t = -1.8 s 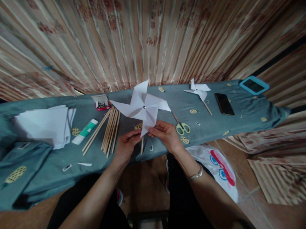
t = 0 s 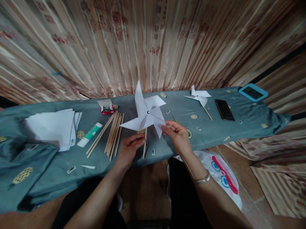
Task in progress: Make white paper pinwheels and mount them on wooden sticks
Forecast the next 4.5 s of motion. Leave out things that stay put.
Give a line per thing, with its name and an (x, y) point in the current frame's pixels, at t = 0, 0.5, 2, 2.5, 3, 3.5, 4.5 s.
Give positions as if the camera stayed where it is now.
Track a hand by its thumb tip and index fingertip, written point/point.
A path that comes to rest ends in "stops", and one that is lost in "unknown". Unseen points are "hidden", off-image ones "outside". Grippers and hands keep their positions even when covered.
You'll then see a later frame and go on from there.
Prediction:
white paper pinwheel on a wooden stick: (148, 113) (148, 113) (139, 107) (178, 79) (197, 92) (197, 97) (195, 98)
left hand: (147, 139)/(145, 136) (148, 139)/(145, 136) (145, 133)/(143, 131) (143, 136)/(143, 131) (142, 136)/(142, 132) (145, 137)/(144, 134) (119, 143)/(123, 136)
right hand: (161, 127)/(163, 123) (156, 131)/(157, 127) (142, 141)/(144, 143) (176, 113)/(178, 116) (200, 115)/(202, 115) (199, 113)/(203, 114) (134, 132)/(130, 131)

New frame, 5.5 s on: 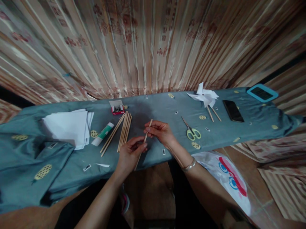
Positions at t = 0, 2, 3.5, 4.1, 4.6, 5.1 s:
thin wooden stick: (144, 144) (112, 138) stops
white paper sheet: (66, 127) (66, 127) (58, 131) (54, 131) (50, 132) (54, 133)
left hand: (147, 144)/(146, 140) (141, 154)/(142, 149) (143, 153)/(145, 152) stops
right hand: (145, 128)/(145, 126) (82, 151)/(82, 142) (83, 138)/(88, 137) (81, 141)/(86, 141) (78, 144)/(84, 145) (82, 122)/(82, 114)

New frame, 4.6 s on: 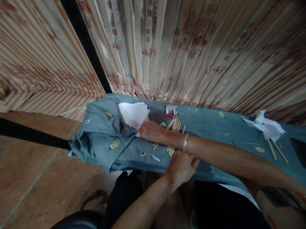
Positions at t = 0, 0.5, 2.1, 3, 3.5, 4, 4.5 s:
right hand: (142, 130)/(142, 132) (142, 113)/(142, 107) (153, 148)/(150, 151) (145, 127)/(144, 130) (144, 127)/(143, 128) (147, 124)/(144, 125) (147, 125)/(147, 128)

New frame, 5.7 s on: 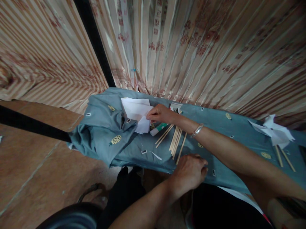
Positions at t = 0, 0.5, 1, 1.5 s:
white paper sheet: (139, 113) (160, 105) (276, 166) (293, 175)
left hand: (206, 169)/(206, 170) (202, 157)/(206, 157) (222, 159)/(219, 140) (241, 166)/(236, 167)
right hand: (146, 119)/(148, 123) (181, 104)/(178, 107) (256, 156)/(255, 158) (258, 169)/(249, 162)

